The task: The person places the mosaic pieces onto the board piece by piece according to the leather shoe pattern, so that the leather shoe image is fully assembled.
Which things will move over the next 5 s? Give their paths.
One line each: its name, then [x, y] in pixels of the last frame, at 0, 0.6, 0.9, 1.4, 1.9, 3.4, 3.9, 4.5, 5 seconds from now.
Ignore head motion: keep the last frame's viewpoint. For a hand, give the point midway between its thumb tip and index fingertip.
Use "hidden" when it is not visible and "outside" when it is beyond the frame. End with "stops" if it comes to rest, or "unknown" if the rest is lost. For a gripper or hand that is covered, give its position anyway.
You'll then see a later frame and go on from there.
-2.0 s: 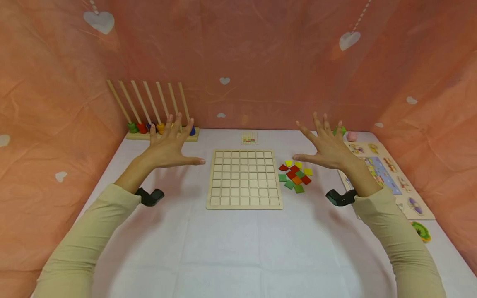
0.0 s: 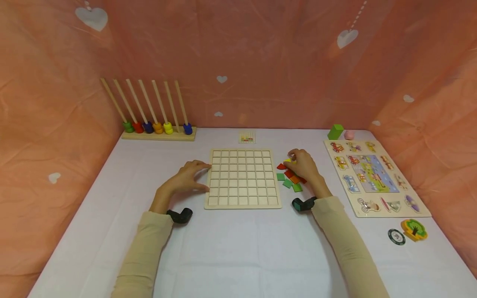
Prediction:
yellow quarter-circle tile: [288, 161] [276, 158] [245, 167] [228, 173] [224, 174] stops
yellow quarter-circle tile: [297, 164] [297, 164] [297, 164] [297, 164] [297, 164] hidden [296, 163] [271, 164] [243, 174]
right hand: [284, 160] [271, 159] [243, 167] [225, 171] [220, 171] [288, 159] [295, 163] [267, 165] [239, 175]

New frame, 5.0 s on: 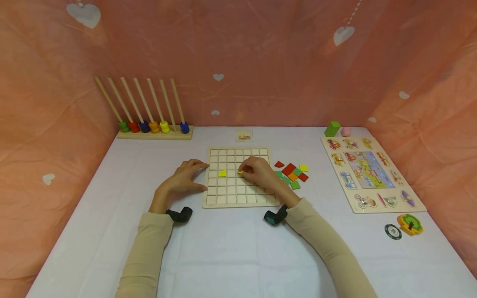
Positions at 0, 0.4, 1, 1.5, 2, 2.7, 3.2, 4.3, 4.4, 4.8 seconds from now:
orange square tile: [293, 176] [293, 176] [293, 176] [293, 176] [293, 177] [292, 176] [263, 166] [223, 182] stops
right hand: [237, 173] [237, 175] [237, 172] [273, 166] [291, 176] [290, 176] [262, 169] [221, 184] stops

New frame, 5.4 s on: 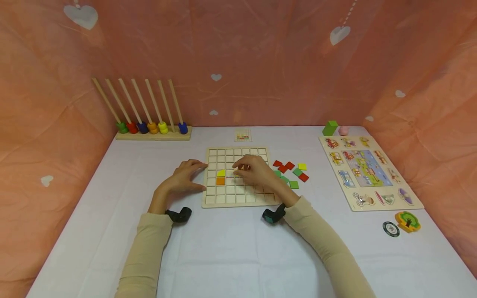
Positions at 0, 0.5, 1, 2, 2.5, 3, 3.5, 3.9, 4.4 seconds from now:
yellow square tile: [302, 166] [302, 166] [302, 166] [250, 170] [231, 178] stops
right hand: [231, 171] [281, 164] [300, 167] [247, 171] [228, 182] [227, 184] [246, 170] [271, 173] [279, 180]

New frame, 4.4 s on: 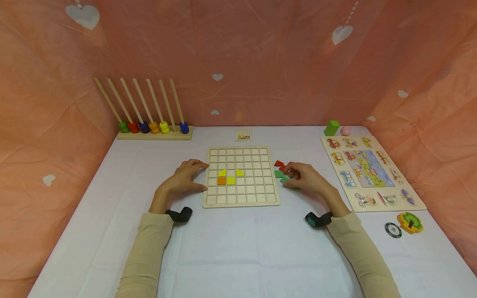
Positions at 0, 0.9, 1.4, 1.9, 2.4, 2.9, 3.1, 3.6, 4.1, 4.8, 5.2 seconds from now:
green square tile: [285, 180] [273, 175] [239, 180] [221, 189] stops
red square tile: [291, 165] [291, 165] [291, 165] [291, 165] [291, 165] [291, 165] [291, 165] [291, 165] [292, 164] [262, 168] [240, 178]
right hand: [281, 181] [270, 177] [235, 182] [219, 192] [218, 193] [249, 168] [266, 163] [286, 163] [288, 165] [259, 170] [236, 179]

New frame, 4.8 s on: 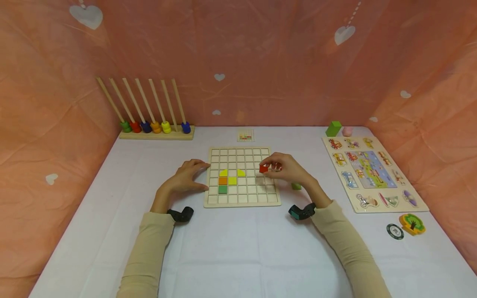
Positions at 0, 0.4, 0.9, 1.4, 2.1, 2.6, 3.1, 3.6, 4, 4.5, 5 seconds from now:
red square tile: [264, 168] [241, 178] [232, 190] stops
red square tile: [285, 169] [285, 169] [285, 169] [285, 169] [285, 169] [285, 169] [290, 167] [264, 171] [248, 183] [242, 189] [243, 189]
right hand: [260, 170] [238, 180] [230, 193] [231, 188] [276, 163] [283, 166] [286, 168] [261, 174] [245, 185] [240, 192] [245, 186]

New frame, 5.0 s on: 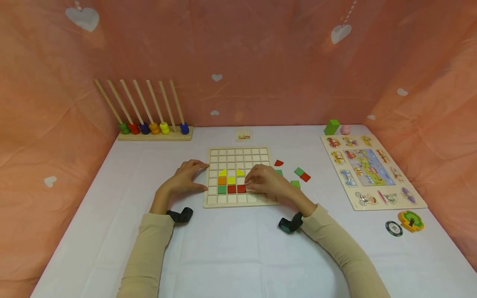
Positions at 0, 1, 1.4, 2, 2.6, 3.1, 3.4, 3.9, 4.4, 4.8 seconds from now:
light green square tile: [296, 184] [294, 184] [294, 183] [268, 178] [251, 189] stops
right hand: [244, 186] [290, 184] [291, 184] [264, 180] [248, 191] [248, 191] [252, 186] [272, 171] stops

